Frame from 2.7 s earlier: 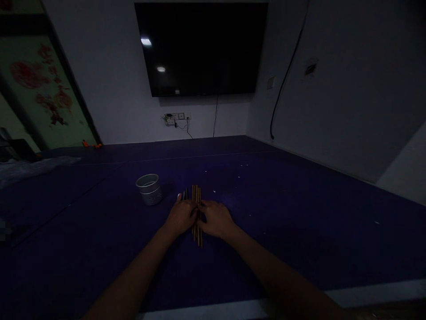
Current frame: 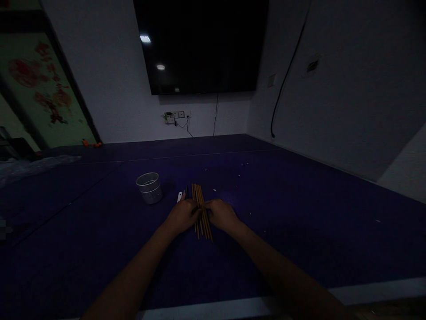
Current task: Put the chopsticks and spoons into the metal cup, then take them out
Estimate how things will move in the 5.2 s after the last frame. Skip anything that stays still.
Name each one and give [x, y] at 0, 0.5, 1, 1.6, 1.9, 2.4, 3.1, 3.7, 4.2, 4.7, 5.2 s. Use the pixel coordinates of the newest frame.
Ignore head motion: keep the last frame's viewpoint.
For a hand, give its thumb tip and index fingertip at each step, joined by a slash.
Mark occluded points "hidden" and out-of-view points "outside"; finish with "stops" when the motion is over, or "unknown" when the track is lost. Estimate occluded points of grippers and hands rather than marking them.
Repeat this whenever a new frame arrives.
right hand: [210, 212]/[202, 212] [207, 216]/[198, 212] [201, 240]/[195, 205] [202, 249]/[197, 202] [199, 246]/[196, 201] [196, 246]/[194, 200] [196, 241]/[194, 201] [203, 245]/[197, 200] [202, 241]/[196, 200] [205, 242]/[196, 203] [205, 242]/[195, 205]

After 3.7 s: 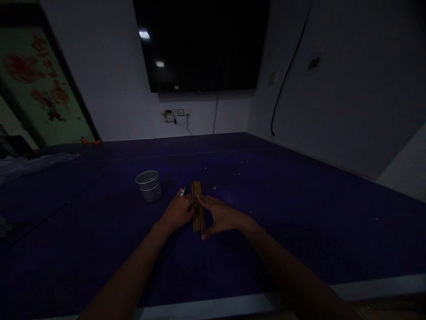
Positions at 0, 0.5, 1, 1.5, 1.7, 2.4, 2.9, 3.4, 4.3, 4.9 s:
left hand: [196, 206]/[200, 206] [197, 211]/[204, 205] [198, 212]/[203, 206] [199, 211]/[204, 205] [199, 211]/[204, 204] [200, 211]/[204, 204] [201, 211]/[204, 205] [201, 212]/[204, 206] [177, 184]/[167, 174] [161, 186]/[124, 185]
right hand: [202, 243]/[196, 198] [201, 239]/[195, 198] [204, 240]/[195, 201] [204, 240]/[194, 203] [204, 239]/[195, 201] [204, 238]/[194, 203] [205, 238]/[194, 203] [205, 239]/[195, 204] [202, 197]/[203, 188] [211, 189]/[211, 185]

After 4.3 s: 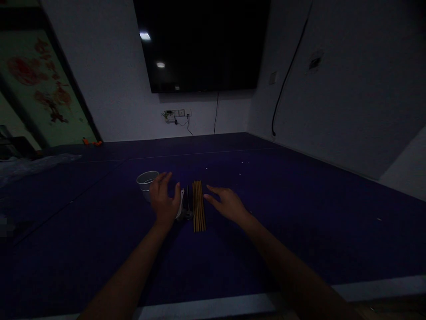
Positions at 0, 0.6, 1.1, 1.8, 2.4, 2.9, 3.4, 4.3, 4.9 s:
metal cup: [148, 185] [150, 184] [164, 178] [222, 180] [226, 184] stops
left hand: [178, 184]/[169, 174] [163, 186]/[125, 186] [176, 185]/[160, 178] [197, 194]/[190, 179] [177, 190]/[178, 189] [177, 190]/[180, 191] [177, 190]/[180, 191] [191, 205]/[198, 203] [190, 206]/[198, 204]
right hand: [203, 197]/[204, 188] [212, 189]/[212, 185] [209, 189]/[210, 180] [212, 187]/[224, 173] [217, 188]/[230, 177] [217, 188]/[230, 176] [221, 180]/[249, 163] [208, 208]/[199, 207] [209, 210]/[197, 207]

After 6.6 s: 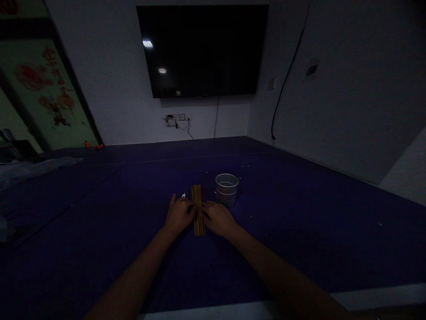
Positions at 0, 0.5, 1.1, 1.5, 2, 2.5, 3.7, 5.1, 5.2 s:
small bunch of wooden chopsticks: hidden hidden hidden hidden [207, 201] [208, 201] [199, 191] stops
left hand: [194, 208]/[197, 209] [197, 213]/[202, 212] [197, 213]/[203, 210] [197, 213]/[203, 211] [197, 213]/[203, 210] [197, 213]/[203, 209] [202, 197]/[205, 200] [204, 199]/[207, 204] [204, 199]/[207, 205]
right hand: [201, 215]/[198, 211] [202, 213]/[202, 212] [203, 213]/[203, 214] [204, 213]/[203, 214] [211, 210]/[208, 214] [213, 210]/[209, 213] [202, 201]/[196, 195] [205, 202]/[201, 200] [206, 200]/[201, 196]

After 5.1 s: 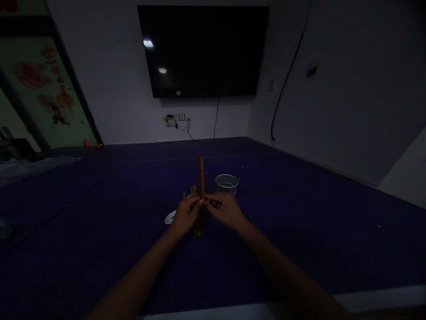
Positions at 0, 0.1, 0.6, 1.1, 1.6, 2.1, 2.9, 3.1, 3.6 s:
small bunch of wooden chopsticks: [202, 191] [202, 191] [207, 190] [261, 164] [245, 170] [238, 173] stops
white ceramic spoon: [171, 217] [171, 217] [171, 217] [171, 217] [171, 217] [171, 217] [171, 217] [171, 217] [181, 205]
left hand: [204, 200]/[207, 205] [204, 200]/[206, 206] [207, 203]/[212, 204] [197, 196]/[200, 193] [197, 197]/[201, 201] [197, 196]/[201, 202] [197, 197]/[200, 202] [196, 197]/[199, 202] [183, 195]/[181, 193]
right hand: [205, 203]/[200, 201] [206, 200]/[201, 197] [205, 195]/[208, 201] [247, 166]/[246, 172] [237, 174]/[238, 180] [231, 178]/[232, 181] [238, 171]/[232, 173] [238, 170]/[232, 173] unknown

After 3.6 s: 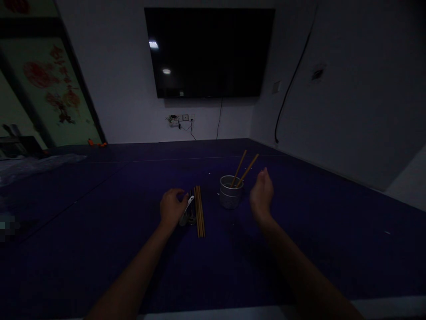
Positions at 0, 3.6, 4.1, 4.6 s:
white ceramic spoon: [186, 205] [178, 200] [173, 207] [173, 207]
left hand: [187, 195]/[184, 193] [183, 200]/[181, 192] [198, 211]/[201, 215] [199, 212]/[200, 216]

